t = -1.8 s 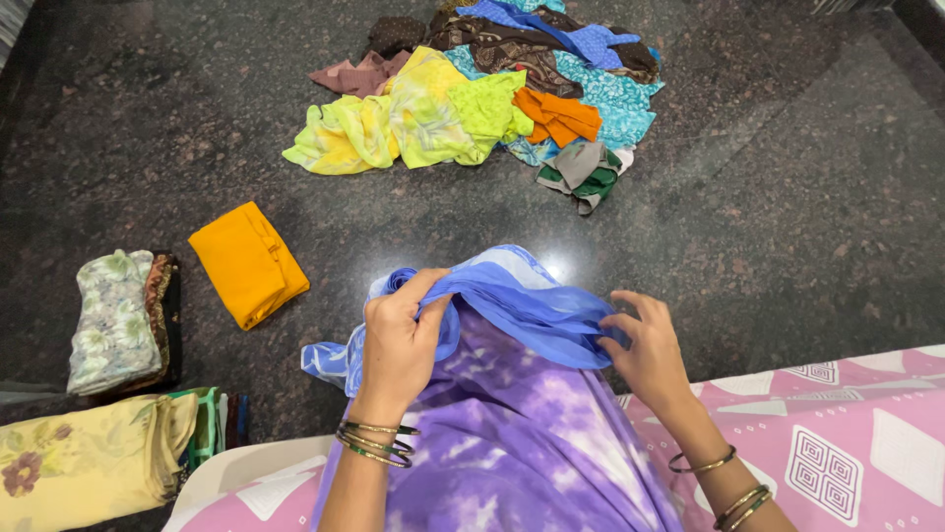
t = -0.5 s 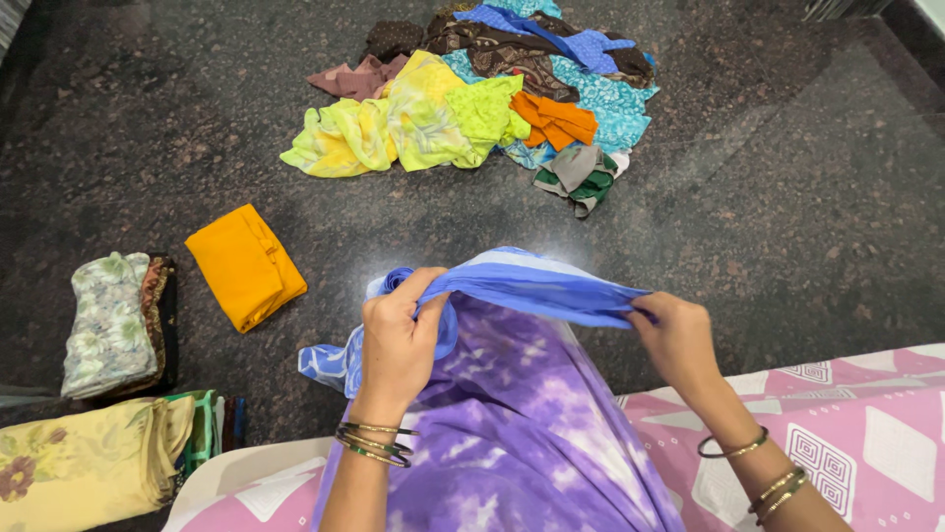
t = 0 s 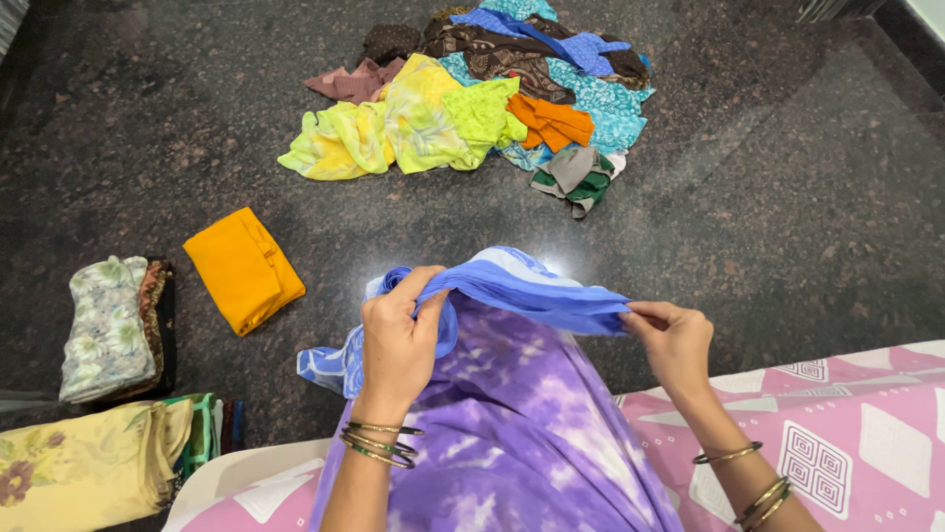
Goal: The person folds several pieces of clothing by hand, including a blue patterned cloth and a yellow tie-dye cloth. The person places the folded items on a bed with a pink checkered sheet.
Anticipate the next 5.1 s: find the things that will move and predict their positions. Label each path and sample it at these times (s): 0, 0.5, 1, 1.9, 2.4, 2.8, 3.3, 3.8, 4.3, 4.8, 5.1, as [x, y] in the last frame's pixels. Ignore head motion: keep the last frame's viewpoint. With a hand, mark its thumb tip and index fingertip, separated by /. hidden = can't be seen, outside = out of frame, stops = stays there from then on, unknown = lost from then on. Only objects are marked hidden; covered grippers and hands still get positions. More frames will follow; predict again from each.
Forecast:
right hand: [627, 314]/[629, 305] [643, 316]/[641, 305] [619, 332]/[616, 320] [622, 350]/[604, 331] [606, 354]/[594, 338] [653, 309]/[660, 302] [657, 313]/[660, 303] [640, 305]/[651, 304] [628, 318]/[622, 307] [610, 317]/[609, 310] [617, 341]/[591, 320]

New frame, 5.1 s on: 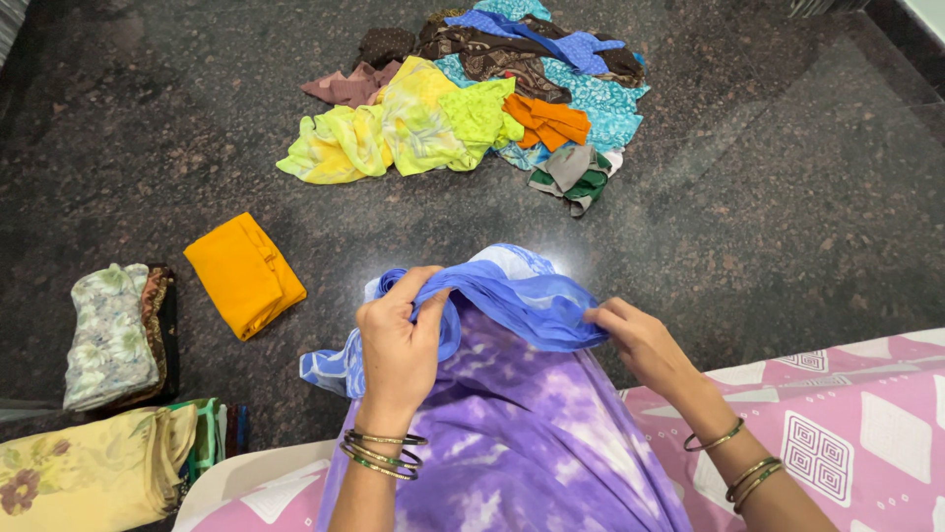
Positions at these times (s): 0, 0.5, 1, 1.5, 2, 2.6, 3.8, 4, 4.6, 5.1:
left hand: [445, 286]/[446, 273] [448, 288]/[448, 275] [452, 288]/[452, 277] [444, 284]/[444, 273] [442, 285]/[442, 274] [440, 300]/[440, 279] [423, 302]/[421, 278] [428, 302]/[430, 281] [443, 301]/[447, 281] [450, 300]/[452, 283]
right hand: [613, 337]/[587, 317] [621, 319]/[620, 309] [635, 309]/[636, 301] [604, 337]/[606, 329] [596, 345]/[595, 336] [682, 272]/[687, 265] [634, 291]/[632, 289] [625, 299]/[622, 290] [603, 309]/[613, 302] [583, 309]/[595, 302]

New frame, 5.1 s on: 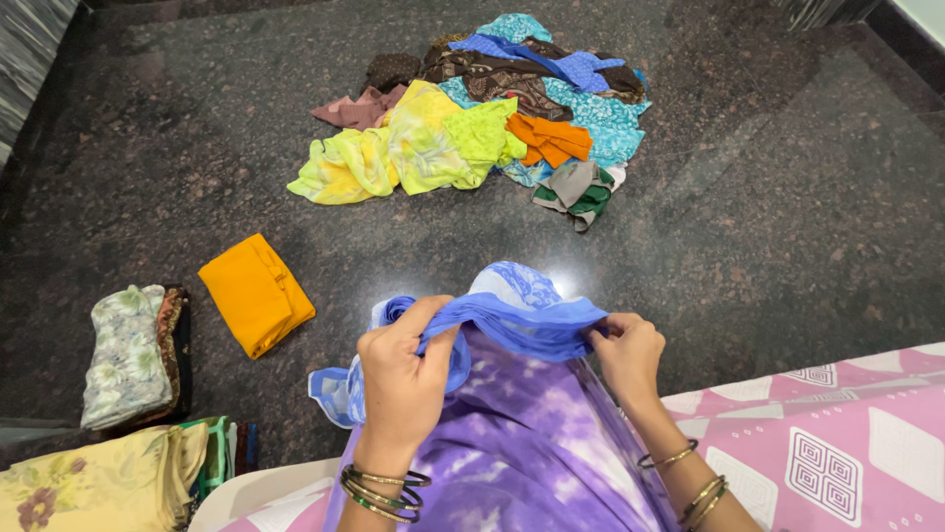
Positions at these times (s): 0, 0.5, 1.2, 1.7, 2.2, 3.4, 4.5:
blue and white floral patterned cloth: [493, 313] [492, 311] [494, 314] [495, 294] [415, 177] [364, 114] [458, 223]
left hand: [452, 319]/[454, 302] [447, 321]/[449, 307] [449, 322]/[452, 308] [413, 311]/[415, 291] [259, 23]/[260, 18] outside/[166, 7] [420, 192]/[427, 156]
right hand: [586, 326]/[598, 318] [596, 308]/[602, 299] [602, 313]/[610, 309] [668, 280]/[674, 277] [674, 43]/[666, 38] outside [493, 208]/[476, 199]

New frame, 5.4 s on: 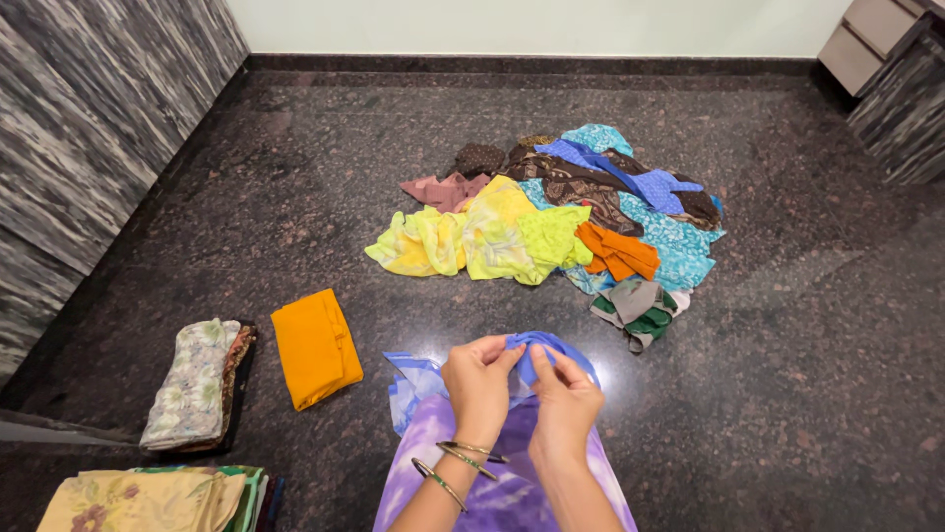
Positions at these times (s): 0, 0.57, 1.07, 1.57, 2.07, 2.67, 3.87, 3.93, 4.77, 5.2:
blue and white floral patterned cloth: [523, 369] [515, 390] [543, 391] [548, 387] [575, 407] [575, 388] [510, 229] [515, 207] [525, 173] [565, 205]
left hand: [517, 348]/[508, 342] [517, 351]/[516, 331] [542, 377]/[554, 362] [545, 378]/[557, 364] [583, 397]/[599, 383] [580, 377]/[592, 362] outside outside outside outside
right hand: [532, 352]/[535, 347] [532, 382]/[527, 352] [578, 405]/[599, 394] [614, 379]/[621, 369] [686, 448]/[681, 439] [687, 453]/[703, 442] [757, 90]/[733, 68] [775, 45]/[758, 32] outside outside

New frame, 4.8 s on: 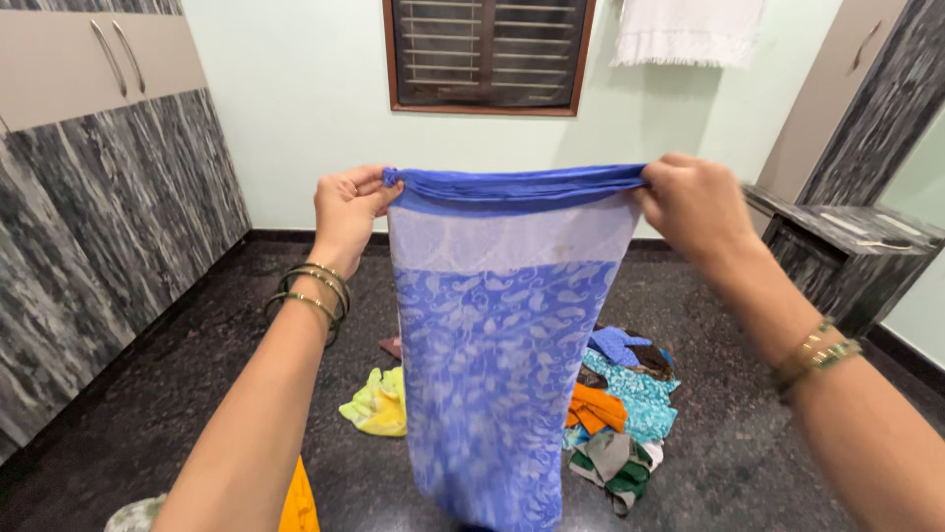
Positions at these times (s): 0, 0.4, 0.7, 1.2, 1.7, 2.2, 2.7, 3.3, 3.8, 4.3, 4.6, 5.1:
blue and white floral patterned cloth: [495, 347] [523, 367] [506, 364] [515, 364] [507, 383] [518, 380] outside [502, 487] [505, 476] [520, 370] [514, 375] [509, 372]
left hand: [400, 188]/[401, 173] [425, 214]/[430, 201] [425, 217]/[429, 204] [427, 213]/[436, 213] [422, 238]/[430, 242] [407, 245]/[419, 249] outside [400, 514]/[455, 530] [440, 429]/[445, 420] [432, 289]/[436, 299] [436, 223]/[444, 222] [434, 236]/[439, 240]
right hand: [632, 192]/[649, 189] [638, 221]/[654, 217] [632, 244]/[646, 233] [631, 240]/[641, 239] [602, 258]/[616, 254] [625, 272]/[643, 261] outside [575, 507]/outside [577, 425]/[571, 423] [614, 286]/[608, 290] [621, 229]/[611, 229] [604, 232]/[596, 239]

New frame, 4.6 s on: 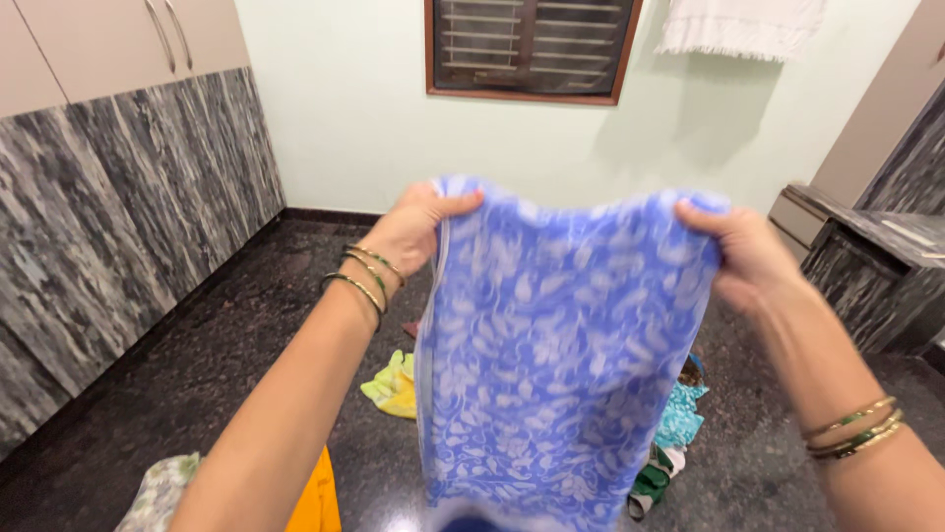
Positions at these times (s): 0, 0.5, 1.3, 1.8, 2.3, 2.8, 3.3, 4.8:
blue and white floral patterned cloth: [549, 355] [543, 351] [478, 305] [515, 365] [475, 357] [483, 376] [500, 365] [557, 266]
left hand: [477, 198]/[486, 197] [474, 211]/[478, 216] [419, 138]/[421, 153] [427, 215]/[430, 237] [425, 246]/[421, 262] [411, 274]/[404, 249] [428, 268]/[435, 264] [518, 238]/[525, 239]
right hand: [673, 211]/[661, 210] [652, 213]/[643, 221] [607, 175]/[592, 180] [592, 227]/[581, 243] [563, 249]/[551, 260] [567, 279]/[563, 282] [570, 277]/[559, 272] [632, 285]/[638, 261]

